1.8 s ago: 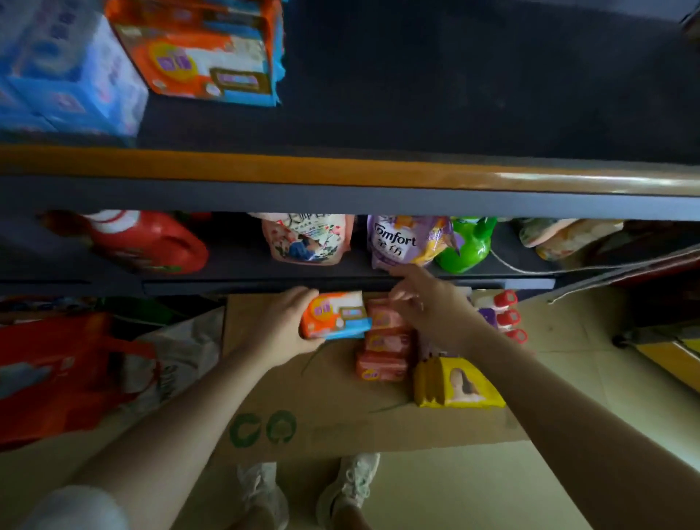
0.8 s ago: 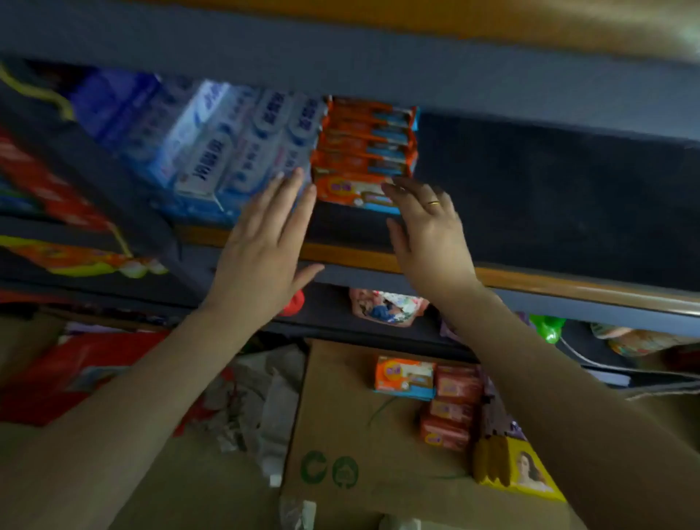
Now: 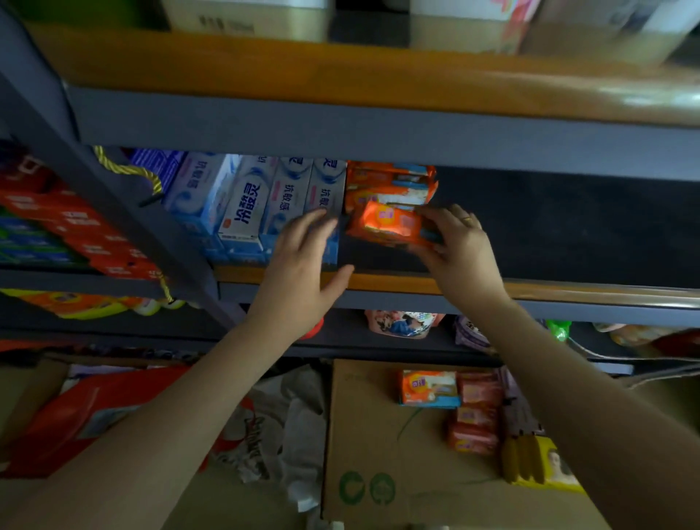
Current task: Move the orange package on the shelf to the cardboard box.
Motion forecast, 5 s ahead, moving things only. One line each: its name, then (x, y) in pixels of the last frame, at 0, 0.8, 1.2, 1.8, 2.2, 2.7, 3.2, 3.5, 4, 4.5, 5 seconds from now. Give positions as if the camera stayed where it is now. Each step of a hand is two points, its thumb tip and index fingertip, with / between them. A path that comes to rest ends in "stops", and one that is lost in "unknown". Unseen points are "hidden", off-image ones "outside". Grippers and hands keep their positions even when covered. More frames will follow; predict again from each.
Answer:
orange and blue soap package: (392, 224) (410, 372) (419, 393) (432, 382) (445, 387) stops
orange and blue soap package: (392, 193) (392, 193) (392, 193) (392, 193) (392, 193) (392, 193) (377, 202) (419, 236) (417, 342) (452, 396) (468, 427)
left hand: (355, 263)/(331, 216) (383, 352)/(391, 371) (400, 380)/(404, 410) (424, 368)/(411, 374) (427, 379)/(411, 361) (365, 295)/(342, 211) (330, 288)/(328, 226) (369, 284)/(333, 227) (404, 359)/(389, 326) (424, 386)/(411, 370) (438, 419)/(453, 460)
right hand: (411, 243)/(416, 207) (438, 309)/(423, 352) (450, 353)/(450, 388) (536, 387)/(538, 393) (523, 366)/(514, 365) (432, 223)/(416, 188) (411, 212)/(407, 175) (436, 256)/(442, 221) (443, 372)/(435, 343) (474, 372)/(472, 377) (498, 384)/(496, 420)

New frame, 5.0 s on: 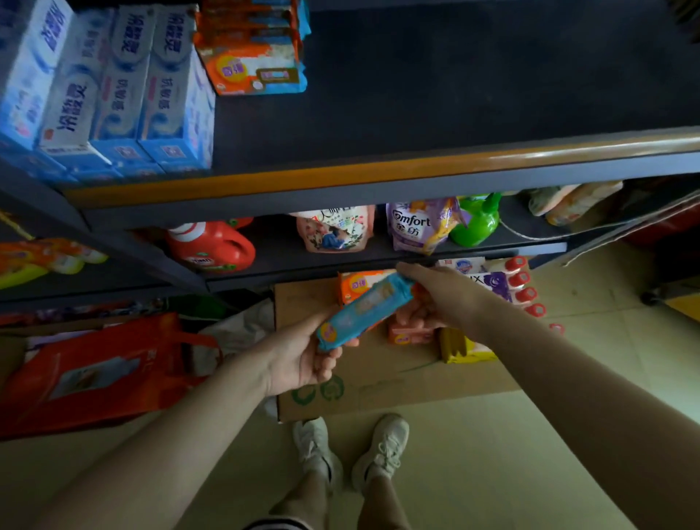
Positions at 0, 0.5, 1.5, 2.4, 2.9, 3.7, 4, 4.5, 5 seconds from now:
orange and blue soap package: (364, 311) (349, 339) (367, 336) (367, 336) (367, 336) (367, 336) (367, 336) hidden hidden
orange and blue soap package: (254, 69) (254, 69) (254, 69) (254, 89) (267, 206) (348, 307) (357, 316) (364, 335) (370, 334)
left hand: (342, 312)/(359, 345) (331, 333)/(327, 333) (247, 200)/(237, 158) (220, 212)/(176, 116) (250, 215)/(239, 162) (319, 308)/(341, 337) (331, 314)/(346, 326) (355, 337)/(336, 315) (353, 312)/(346, 295)
right hand: (392, 266)/(391, 301) (405, 301)/(404, 309) (333, 124)/(298, 125) (258, 91)/(271, 59) (278, 233)/(285, 210) (369, 253)/(377, 289) (386, 261)/(388, 287) (418, 293)/(418, 305) (400, 270)/(394, 275)

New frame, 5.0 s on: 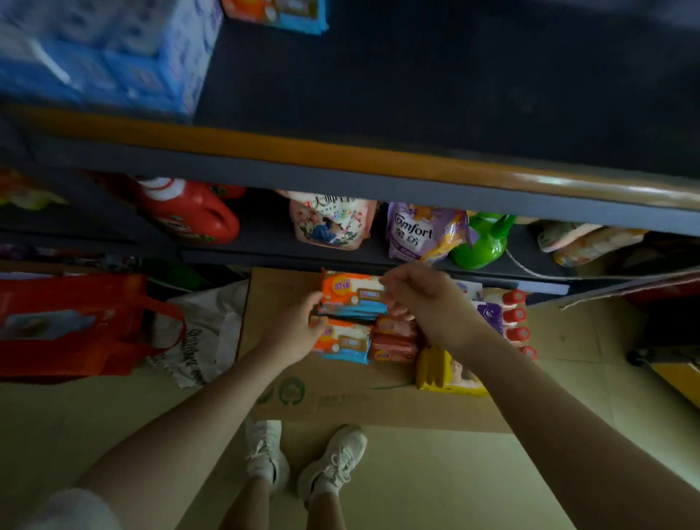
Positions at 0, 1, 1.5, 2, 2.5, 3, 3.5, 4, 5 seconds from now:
orange and blue soap package: (279, 12) outside (260, 23) (309, 258) (369, 360) (420, 378) (444, 396) (416, 359) (335, 333)
left hand: (327, 314)/(324, 293) (206, 163)/(178, 33) (212, 157)/outside (214, 316)/(210, 220) (260, 390)/(288, 281) (369, 391)/(406, 415) (524, 510)/(445, 422) (362, 385)/(383, 381) (273, 289)/(281, 268)
right hand: (388, 280)/(380, 284) (306, 18)/outside (283, 38)/outside (313, 301)/(345, 225) (401, 467)/(466, 383) outside/(582, 453) (553, 420)/(459, 372) (488, 386)/(462, 455) (344, 353)/(352, 309)

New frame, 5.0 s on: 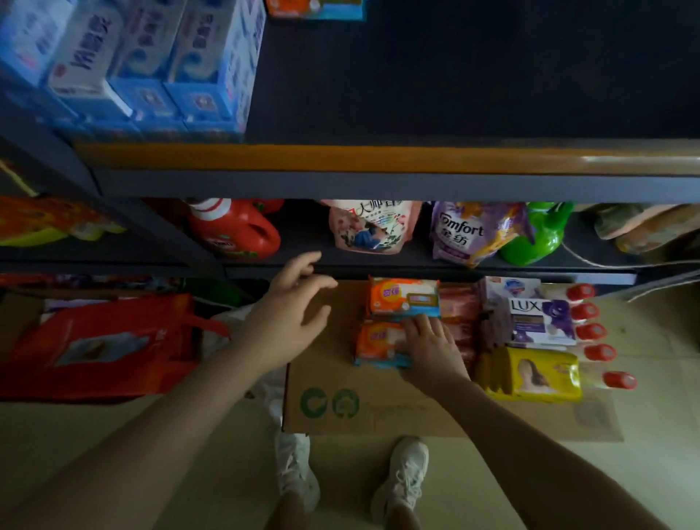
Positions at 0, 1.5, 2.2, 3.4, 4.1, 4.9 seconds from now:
orange and blue soap package: (385, 342) (391, 327) (391, 327) hidden hidden hidden
orange and blue soap package: (317, 9) (306, 18) (369, 212) (399, 360) (392, 336) (396, 334)
left hand: (330, 301)/(335, 279) (255, 87)/(239, 60) (347, 243)/(332, 171) (372, 341)/(365, 353) (373, 329)/(363, 335) (242, 79)/(219, 30)
right hand: (399, 362)/(404, 316) (335, 36)/outside (392, 252)/(418, 201) (448, 336)/(447, 340) (453, 326)/(447, 318) (343, 31)/outside

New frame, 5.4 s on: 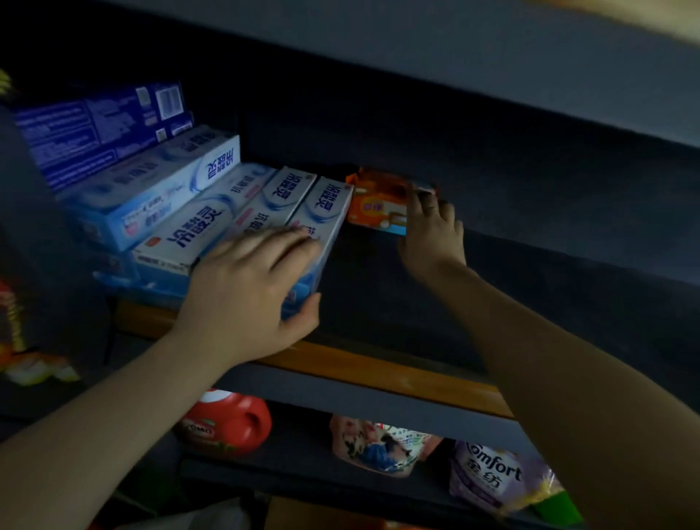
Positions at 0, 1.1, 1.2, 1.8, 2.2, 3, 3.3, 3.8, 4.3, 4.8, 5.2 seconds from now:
orange and blue soap package: (381, 209) (376, 364) (378, 443) outside outside outside outside outside stops
orange and blue soap package: hidden hidden (400, 200) (400, 200) (400, 200) (400, 200) (400, 200) (400, 200) (400, 200) (385, 201) (401, 255)
left hand: (313, 284)/(310, 244) (346, 403)/(345, 290) (359, 491)/(347, 367) (348, 529)/(341, 455) outside outside outside (361, 444)/(360, 405) (348, 283)/(320, 260) (333, 276)/(320, 265) (328, 275)/(323, 256)
right hand: (408, 237)/(416, 183) (398, 390)/(427, 322) (410, 462)/(433, 381) outside outside outside outside (548, 407)/(542, 411) (418, 259)/(420, 235) (417, 208)/(425, 185) (419, 278)/(431, 245)

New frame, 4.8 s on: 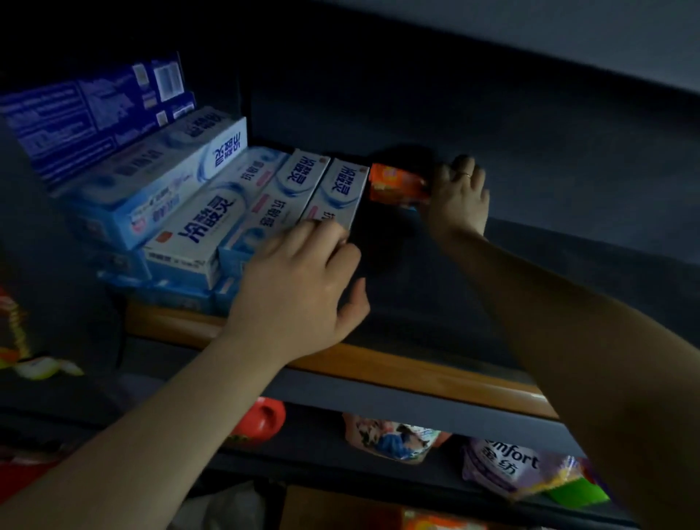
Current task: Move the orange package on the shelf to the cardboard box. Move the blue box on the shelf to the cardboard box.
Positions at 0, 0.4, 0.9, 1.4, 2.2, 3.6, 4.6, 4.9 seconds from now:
orange and blue soap package: (400, 186) (425, 247) (510, 452) outside outside outside stops
light blue toothpaste box: (334, 202) (334, 202) (334, 202) (334, 202) (334, 202) hidden (334, 229) (340, 248)
left hand: (354, 272)/(338, 258) (349, 270)/(341, 249) (514, 487)/(437, 365) outside/(422, 497) outside outside (123, 385)/(166, 358) (193, 324)/(228, 301)
right hand: (434, 193)/(442, 168) (442, 271)/(455, 235) (497, 496)/(505, 435) outside outside outside (306, 294)/(322, 260) (295, 251)/(348, 259)

